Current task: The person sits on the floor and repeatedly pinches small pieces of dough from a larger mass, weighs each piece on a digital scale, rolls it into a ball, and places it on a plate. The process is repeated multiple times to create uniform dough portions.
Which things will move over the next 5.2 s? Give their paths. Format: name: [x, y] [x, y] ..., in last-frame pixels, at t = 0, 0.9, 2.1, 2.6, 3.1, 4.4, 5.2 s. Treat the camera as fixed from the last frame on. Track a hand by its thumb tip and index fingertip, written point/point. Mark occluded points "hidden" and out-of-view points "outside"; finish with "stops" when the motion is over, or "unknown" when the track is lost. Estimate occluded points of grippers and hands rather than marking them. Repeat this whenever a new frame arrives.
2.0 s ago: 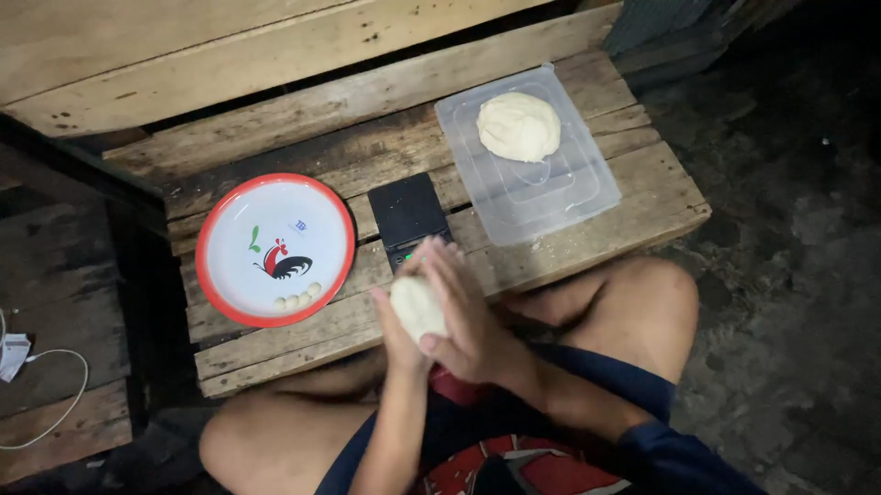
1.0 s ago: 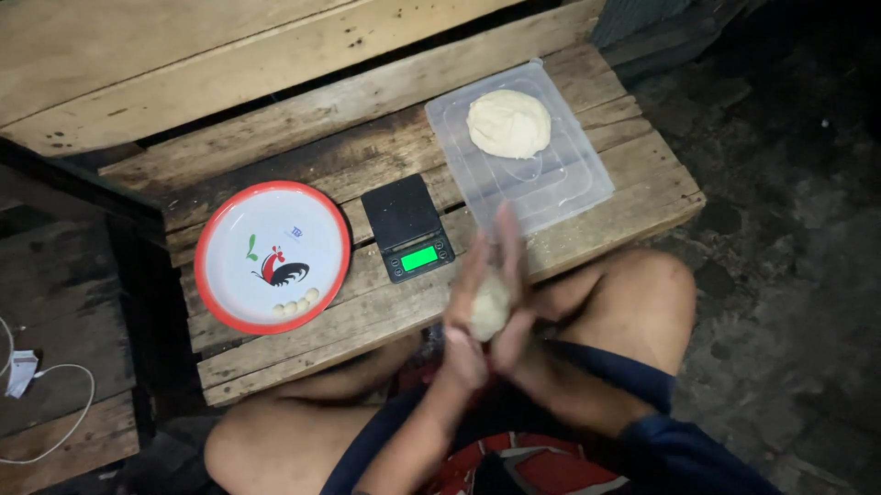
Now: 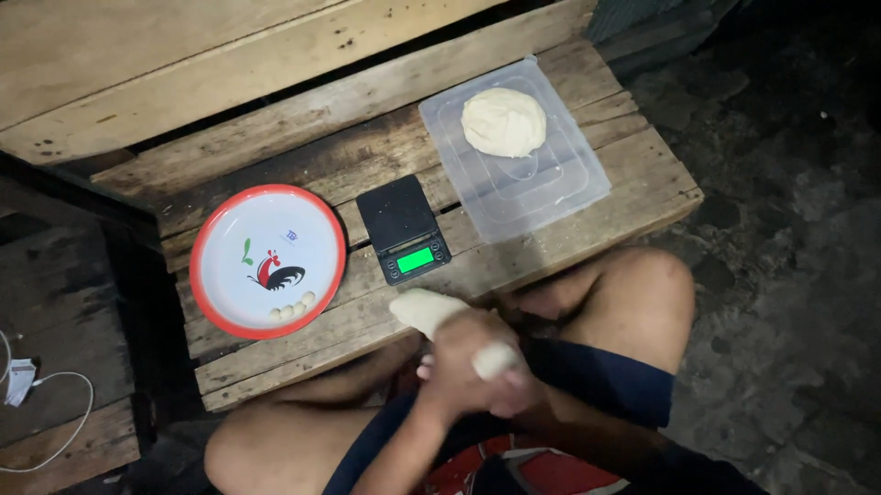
elongated dough log: [454, 330] [472, 191] [489, 190] [490, 193] [486, 190] stops
left hand: [519, 378]/[514, 347] [489, 404]/[483, 362] [502, 393]/[505, 360] [530, 321]/[531, 294] [540, 252]/[548, 227] [530, 222]/[536, 202] [531, 221]/[535, 205]
right hand: [492, 323]/[480, 323] [460, 208]/[473, 155] [528, 231]/[526, 185] [535, 228]/[543, 216] [542, 232]/[547, 221] [539, 219]/[550, 214] [553, 227]/[553, 218]

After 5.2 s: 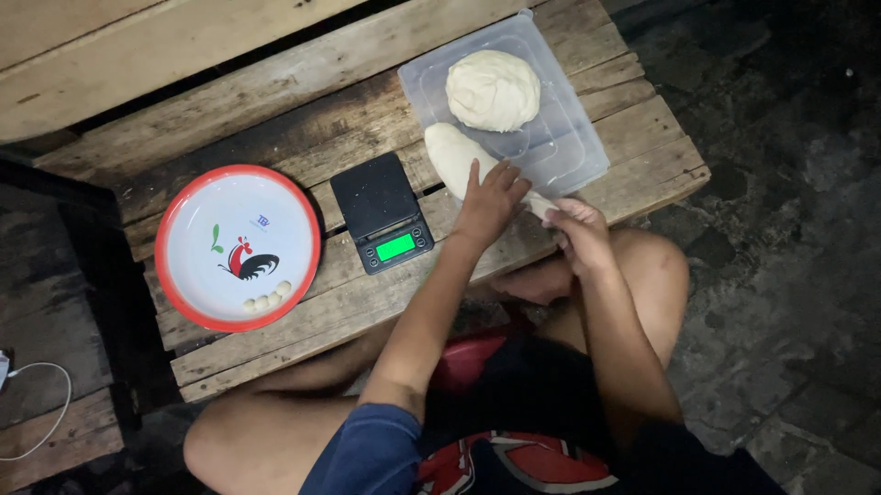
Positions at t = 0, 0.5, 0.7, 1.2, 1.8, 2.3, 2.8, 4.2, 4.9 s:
small dough portion: hidden hidden hidden [587, 198] [547, 217] [554, 216] [440, 290] [384, 199] [380, 200]
left hand: [521, 205]/[526, 187] [518, 205]/[525, 187] [521, 205]/[528, 187] [530, 206]/[546, 169] [527, 220]/[530, 207] [516, 232]/[520, 215] [431, 284]/[445, 284] [375, 195]/[365, 190] [329, 316]/[346, 325]
right hand: [545, 211]/[546, 200] [541, 202]/[545, 197] [559, 215]/[560, 207] [582, 216]/[604, 187] [535, 215]/[541, 212] [573, 227]/[557, 213] [435, 307]/[428, 286] [542, 229]/[551, 214] [526, 225]/[544, 207]

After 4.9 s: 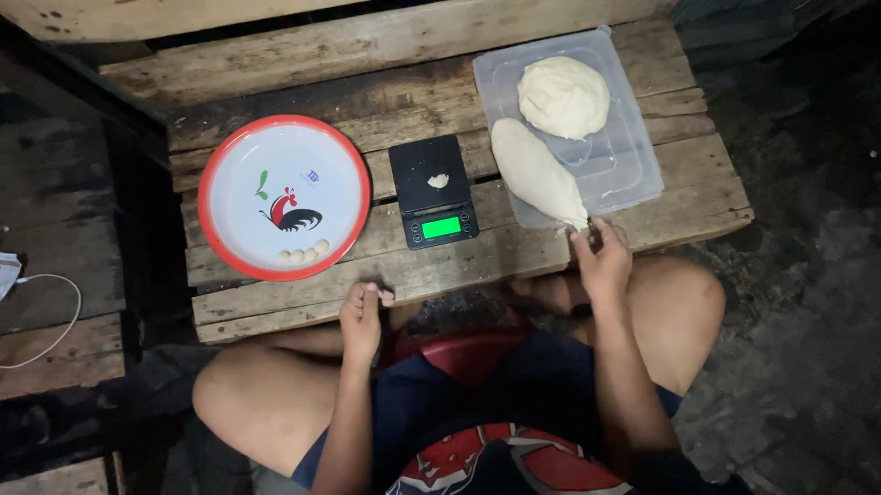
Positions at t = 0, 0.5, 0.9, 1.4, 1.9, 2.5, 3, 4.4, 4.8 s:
left hand: [371, 284]/[384, 296] [413, 285]/[419, 297] [442, 292]/[446, 298] [495, 307]/[498, 307] [473, 308]/[473, 302] [470, 299]/[470, 292] [464, 298]/[465, 294] unknown
right hand: [575, 234]/[595, 220] [576, 226]/[592, 218] [577, 224]/[581, 225] [579, 224]/[586, 224] [595, 234]/[585, 223] [543, 222]/[531, 218] [440, 179]/[447, 178] [602, 230]/[601, 227] [571, 234]/[585, 218]

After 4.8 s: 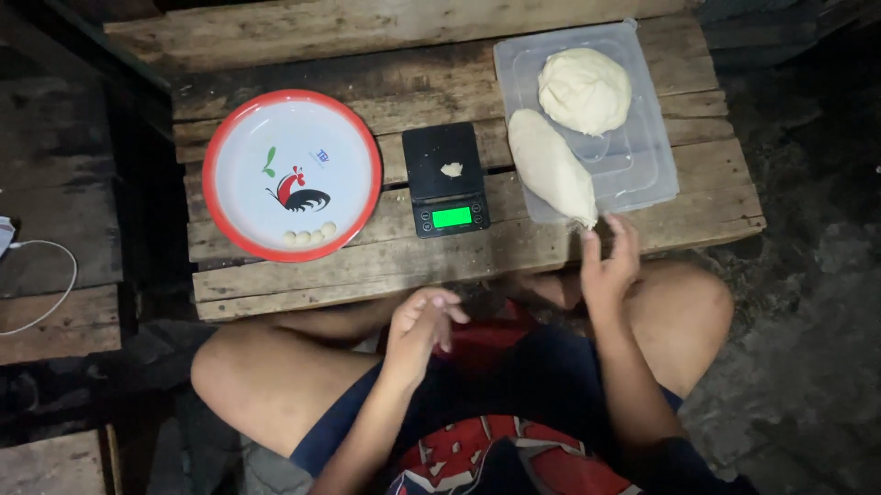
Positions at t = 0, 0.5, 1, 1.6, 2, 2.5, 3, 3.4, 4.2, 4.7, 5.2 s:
small dough portion: [452, 169] [452, 169] [452, 169] [452, 169] [452, 169] [452, 169] [452, 169] [452, 169] [474, 160] [489, 154] [612, 242]
tiny dough scrap: hidden hidden hidden hidden [628, 194] [485, 252] [475, 262] [467, 272] hidden hidden hidden
left hand: [437, 299]/[455, 302] [414, 283]/[417, 288] [425, 290]/[430, 289] [426, 290]/[431, 290] [429, 290]/[433, 289] [438, 291]/[446, 282] [449, 301]/[455, 307] [438, 290]/[442, 295] [441, 287]/[445, 290] [429, 284]/[437, 282] [571, 182]/[575, 169]
right hand: [590, 231]/[606, 216] [580, 229]/[598, 223] [584, 221]/[596, 220] [638, 193]/[641, 202] [653, 194]/[636, 197] [491, 243]/[511, 241] [453, 307]/[453, 304] [474, 276]/[468, 275] [447, 166]/[455, 167] [516, 152]/[500, 148] [643, 243]/[620, 241]

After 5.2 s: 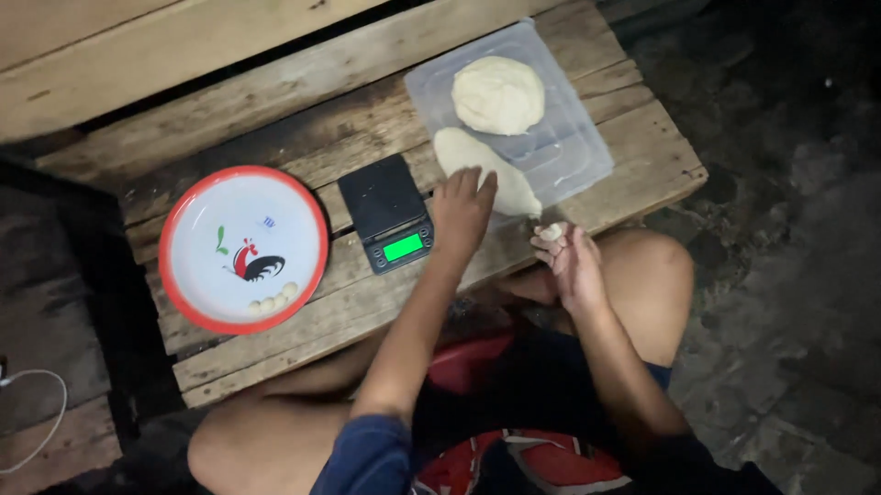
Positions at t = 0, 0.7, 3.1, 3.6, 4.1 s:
left hand: [491, 190]/[489, 178] [488, 170]/[465, 144] [439, 402]/[427, 322] [423, 333]/[415, 304] [450, 351]/[447, 315]
right hand: [577, 228]/[556, 231] [576, 230]/[557, 228] [428, 318]/[433, 270] [423, 379]/[437, 298] [457, 395]/[460, 312]

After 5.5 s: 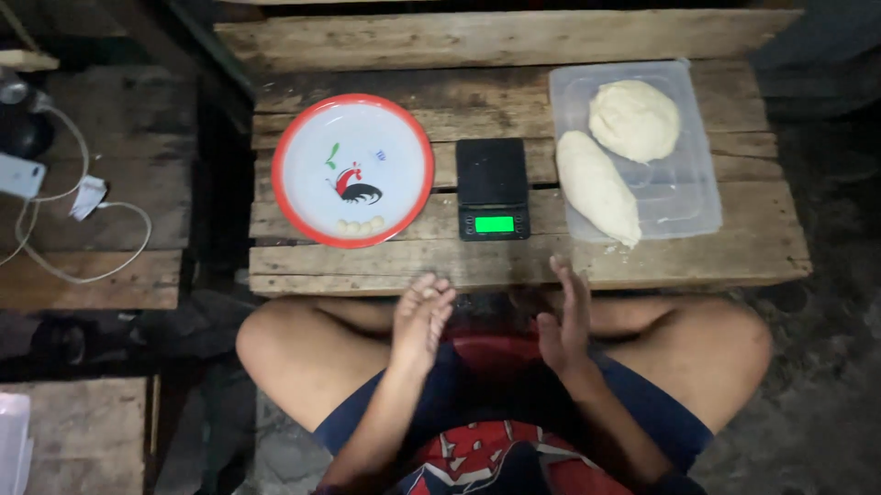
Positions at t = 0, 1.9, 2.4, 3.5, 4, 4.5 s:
elongated dough log: [597, 187] [597, 187] [597, 187] [615, 183] [620, 186] [612, 182]
left hand: [442, 296]/[433, 279] [334, 223]/[333, 211] [473, 296]/[475, 300] [577, 278]/[580, 283] [615, 247]/[606, 251] [626, 259]/[652, 228]

